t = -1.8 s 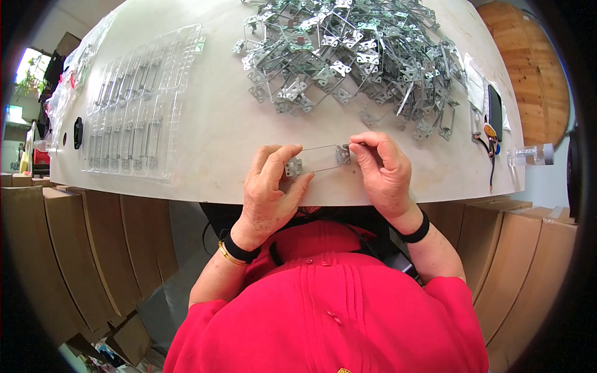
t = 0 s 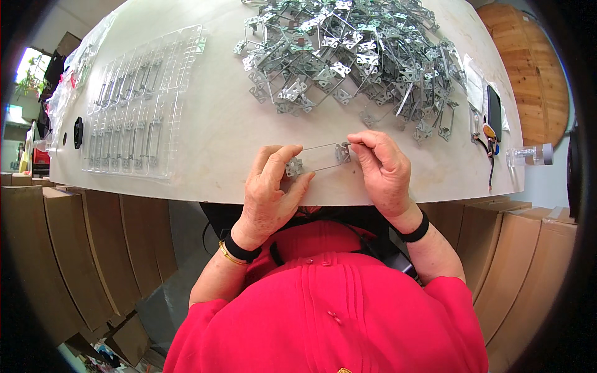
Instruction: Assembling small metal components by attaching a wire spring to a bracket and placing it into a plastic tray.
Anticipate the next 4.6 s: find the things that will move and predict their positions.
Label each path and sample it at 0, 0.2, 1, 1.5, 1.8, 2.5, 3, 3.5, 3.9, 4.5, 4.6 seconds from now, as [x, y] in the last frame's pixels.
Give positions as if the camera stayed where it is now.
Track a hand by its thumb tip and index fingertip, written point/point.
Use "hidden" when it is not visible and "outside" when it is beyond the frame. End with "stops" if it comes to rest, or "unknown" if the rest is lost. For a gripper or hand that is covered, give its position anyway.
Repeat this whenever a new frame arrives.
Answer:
rectangular metal bracket: [318, 159] [318, 159] [318, 157] [314, 152] [314, 152] [314, 152] [314, 152] [314, 151] [314, 151] [318, 147] [316, 146]
left hand: [307, 176]/[300, 147] [306, 176]/[299, 147] [305, 174]/[299, 147] [302, 169]/[293, 143] [304, 170]/[293, 143] [304, 169]/[294, 143] [304, 169]/[293, 142] [304, 169]/[294, 143] [304, 169]/[295, 143] [298, 162]/[296, 131] [296, 157]/[290, 132]

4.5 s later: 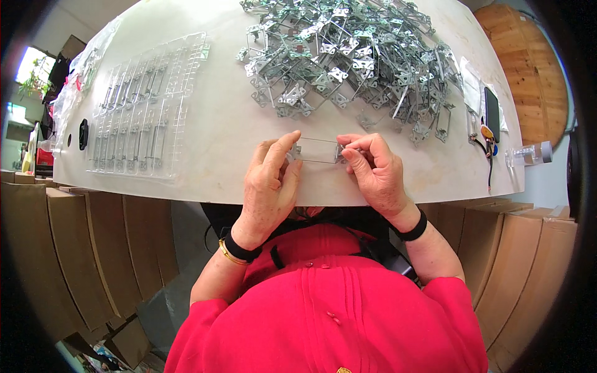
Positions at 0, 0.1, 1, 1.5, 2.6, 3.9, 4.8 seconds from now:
rectangular metal bracket: [317, 150] [315, 148] [301, 154] [303, 166] [304, 161] [321, 164] [323, 170]
thin metal pin: [343, 149] [343, 149] [343, 155] [345, 152] [342, 151] [357, 144] [350, 143]
left hand: [298, 164]/[296, 134] [296, 159]/[289, 135] [276, 135]/[277, 132] [304, 146]/[305, 127] [297, 172]/[294, 152] [311, 179]/[316, 151] [319, 182]/[322, 155]
right hand: [345, 152]/[350, 147] [345, 151]/[350, 146] [347, 153]/[350, 149] [349, 152]/[351, 146] [343, 154]/[346, 144] [362, 148]/[365, 140] [353, 145]/[356, 136]

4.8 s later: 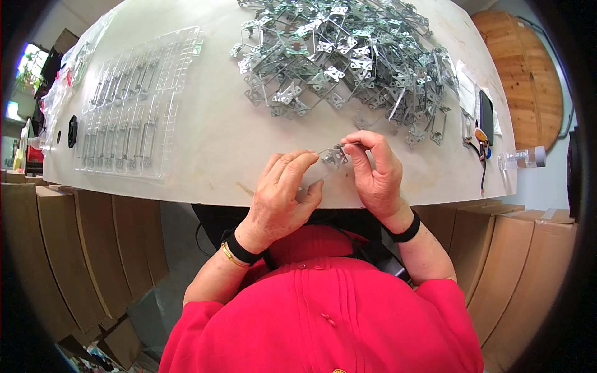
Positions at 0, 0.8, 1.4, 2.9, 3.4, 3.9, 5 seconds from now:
left hand: [313, 183]/[316, 156] [312, 182]/[314, 158] [312, 182]/[314, 158] [307, 176]/[305, 154] [308, 175]/[304, 153] unknown

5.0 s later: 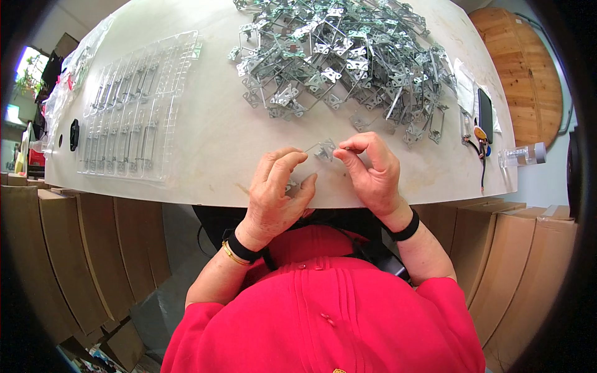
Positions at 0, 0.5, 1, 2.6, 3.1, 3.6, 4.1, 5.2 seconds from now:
rectangular metal bracket: [308, 166] [310, 170] [314, 164] [319, 171] [330, 168] [311, 166] [296, 165] [295, 166]
thin metal pin: [338, 149] [341, 152] [382, 149] [350, 211] [383, 166] [381, 162] hidden [378, 164]
left hand: [307, 177]/[304, 156] [307, 177]/[303, 154] [308, 170]/[303, 143] [367, 256]/[376, 246] [331, 170]/[337, 151] [335, 168]/[334, 136] [270, 164]/[265, 145] outside
right hand: [338, 153]/[345, 147] [343, 153]/[348, 148] [385, 143]/[386, 138] [358, 209]/[354, 197] [389, 164]/[387, 156] [387, 159]/[384, 151] unknown

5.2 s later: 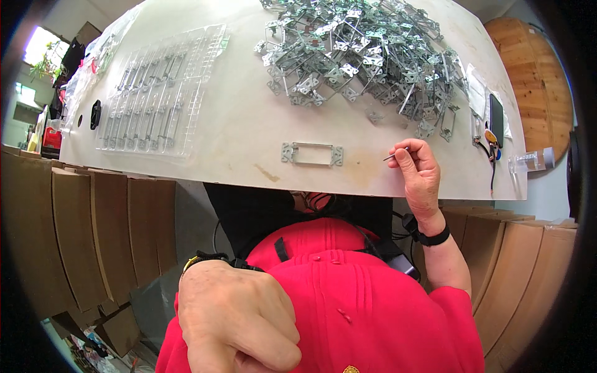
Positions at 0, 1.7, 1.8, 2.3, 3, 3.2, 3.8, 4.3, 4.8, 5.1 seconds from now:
rectangular metal bracket: [312, 154] [267, 140] [229, 122] [171, 79] [189, 69] [190, 69] [194, 64] [189, 63] stops
left hand: [277, 362]/outside [253, 148]/[249, 149] [215, 137]/[212, 138] [162, 75]/[162, 79] [181, 70]/[181, 72] [181, 71]/[182, 74] [187, 71]/[184, 74] [188, 65]/[188, 68] [198, 149]/[180, 140] [201, 160]/[176, 156]

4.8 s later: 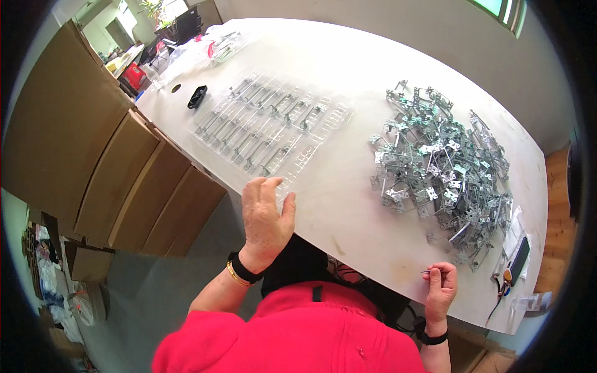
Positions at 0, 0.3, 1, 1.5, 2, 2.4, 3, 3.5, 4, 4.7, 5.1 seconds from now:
left hand: [291, 196]/[282, 182] [284, 202]/[266, 189] [281, 202]/[264, 187] [278, 202]/[263, 188] [280, 203]/[264, 188] [280, 206]/[263, 189] [277, 201]/[261, 182] [329, 205]/[319, 175] [403, 170]/[400, 159] [399, 164]/[408, 159] [400, 147]/[405, 143]

